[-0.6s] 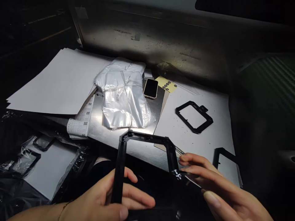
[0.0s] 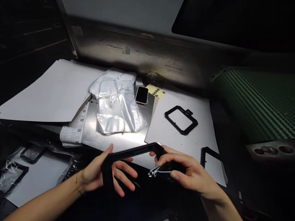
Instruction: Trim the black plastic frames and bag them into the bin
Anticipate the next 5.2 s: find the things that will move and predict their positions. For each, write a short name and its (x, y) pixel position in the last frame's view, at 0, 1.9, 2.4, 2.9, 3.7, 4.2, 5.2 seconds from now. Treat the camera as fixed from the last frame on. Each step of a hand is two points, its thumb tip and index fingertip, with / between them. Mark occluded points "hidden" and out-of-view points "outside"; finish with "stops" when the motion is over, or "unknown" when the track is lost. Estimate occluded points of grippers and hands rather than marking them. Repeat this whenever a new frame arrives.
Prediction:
black plastic frame: (134, 175) (135, 173) (136, 174) (136, 177) (148, 166) (154, 161) (105, 181)
metal nail clipper: (159, 172) hidden hidden (140, 173) (170, 140) stops
slim craft knife: (163, 149) (163, 149) (163, 149) (163, 149) (163, 149) hidden (142, 144)
left hand: (117, 149)/(136, 163) (123, 189)/(133, 163) (126, 193)/(135, 164) (128, 194)/(137, 168) unknown

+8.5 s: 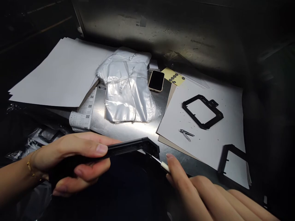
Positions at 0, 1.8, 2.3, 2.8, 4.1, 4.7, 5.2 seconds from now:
black plastic frame: (108, 169) (107, 172) (105, 172) (102, 168) (114, 170) (92, 157) (135, 175)
clear plastic bag: hidden hidden hidden hidden hidden (126, 104) (135, 156)
left hand: (109, 148)/(116, 171) (103, 149)/(108, 168) (104, 150)/(121, 161) (99, 144)/(121, 148) (90, 163)/(99, 157) (77, 151)/(80, 158) (126, 164)/(123, 164)

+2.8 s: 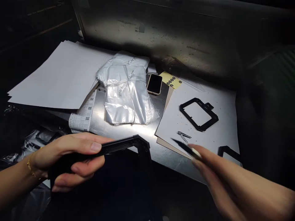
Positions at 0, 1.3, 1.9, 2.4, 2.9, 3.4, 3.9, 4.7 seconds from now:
black plastic frame: (104, 169) (114, 172) (92, 159) (135, 176) (67, 170) (25, 198) outside (17, 217)
clear plastic bag: hidden hidden (125, 106) (135, 157) (84, 156) (29, 141) (18, 173) (41, 186)
left hand: (100, 145)/(122, 149) (90, 165)/(99, 159) (77, 153)/(80, 160) (126, 165)/(122, 165) (55, 165)/(58, 165) (6, 185)/(32, 165) outside/(16, 171) outside/(21, 189)

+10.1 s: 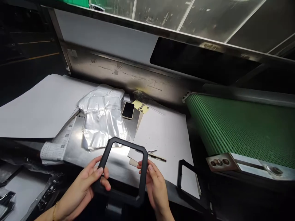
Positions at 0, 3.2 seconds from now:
black plastic frame: (123, 172) (88, 174)
left hand: (104, 167)/(106, 158) outside/(101, 196)
right hand: (150, 164)/(143, 159) (152, 153)/(153, 150)

